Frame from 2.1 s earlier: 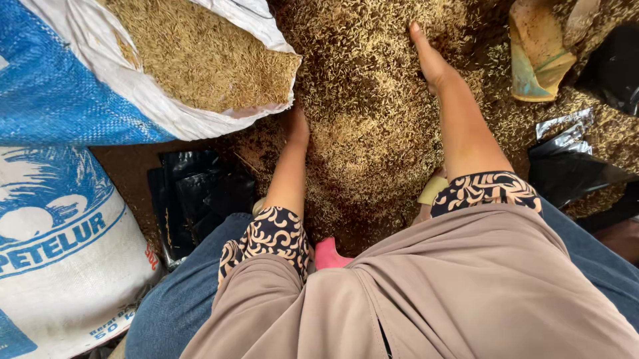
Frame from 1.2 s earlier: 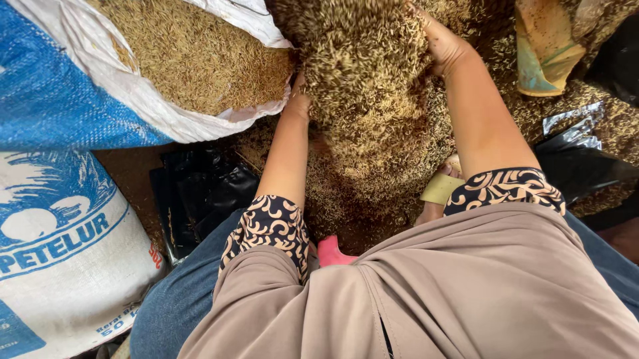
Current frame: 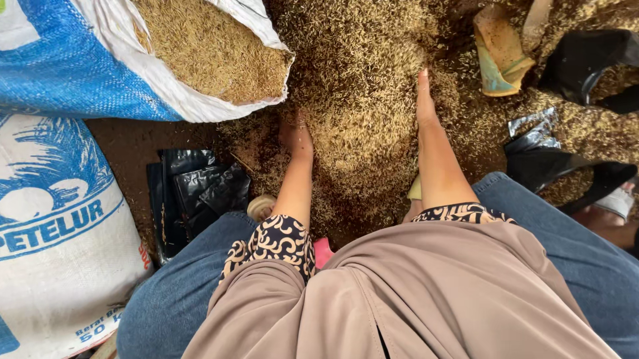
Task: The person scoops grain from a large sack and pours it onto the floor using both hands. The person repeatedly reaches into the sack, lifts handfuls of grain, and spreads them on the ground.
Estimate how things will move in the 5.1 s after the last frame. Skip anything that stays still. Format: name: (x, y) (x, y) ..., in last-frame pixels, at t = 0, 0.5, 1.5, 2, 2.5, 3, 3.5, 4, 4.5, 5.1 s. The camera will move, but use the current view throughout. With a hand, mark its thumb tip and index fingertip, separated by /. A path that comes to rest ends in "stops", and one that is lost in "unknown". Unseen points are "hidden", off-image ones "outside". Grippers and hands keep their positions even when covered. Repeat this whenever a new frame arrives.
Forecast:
pile of rice husks mixed with soil: (361, 100) (357, 79) (357, 109) (357, 110) (354, 93) (358, 80) (355, 110) (355, 115) (356, 81) (353, 81)
left hand: (299, 109)/(288, 116) (302, 88)/(300, 90) (294, 137)/(270, 141) (307, 120)/(310, 127) (303, 104)/(303, 106) (336, 77)/(318, 60) (307, 132)/(288, 127) (314, 142)/(291, 147) (323, 120)/(301, 114) (330, 74)/(348, 69)
right hand: (423, 70)/(425, 81) (412, 56)/(415, 65) (418, 103)/(435, 109) (410, 75)/(411, 79) (407, 68)/(408, 69) (377, 66)/(393, 43) (405, 89)/(417, 77) (398, 123)/(418, 127) (386, 94)/(416, 93) (352, 89)/(359, 63)

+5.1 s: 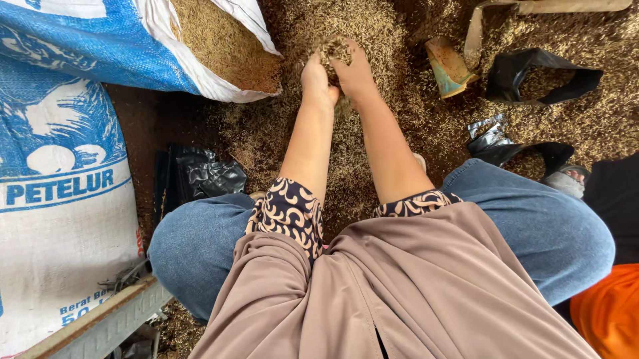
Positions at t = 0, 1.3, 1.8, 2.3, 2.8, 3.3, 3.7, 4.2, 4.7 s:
pile of rice husks mixed with soil: (337, 55) (336, 30) (332, 23) (332, 23) (332, 23) (335, 73) (340, 61) (345, 76) (338, 87)
left hand: (319, 49)/(334, 48) (298, 82)/(287, 81) (235, 77)/(250, 61) (266, 79)/(282, 65) (283, 103)/(264, 107) (300, 102)/(289, 107) (309, 74)/(309, 78) (303, 114)/(283, 122) (312, 105)/(312, 113)
right hand: (337, 59)/(342, 42) (330, 19)/(326, 6) (223, 63)/(204, 24) (293, 69)/(287, 60) (377, 67)/(389, 67) (373, 82)/(376, 95) (378, 60)/(375, 68) (389, 88)/(400, 93) (367, 99)/(369, 106)

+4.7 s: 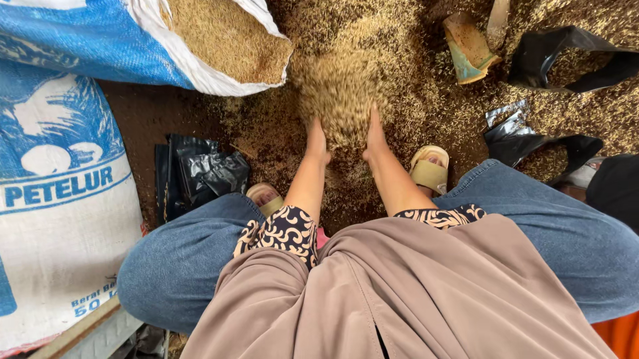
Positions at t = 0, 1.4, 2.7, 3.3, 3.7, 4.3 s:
pile of rice husks mixed with soil: (344, 90) (348, 91) (334, 48) (334, 22) stops
left hand: (317, 110)/(318, 116) (321, 95)/(317, 98) (302, 70)/(291, 58) (248, 86)/(261, 70) (254, 92)/(265, 79) (274, 115)/(264, 128)
right hand: (375, 103)/(378, 109) (372, 83)/(367, 87) (363, 44)/(376, 29) (234, 67)/(229, 30) (262, 77)/(266, 63) (392, 81)/(406, 90)

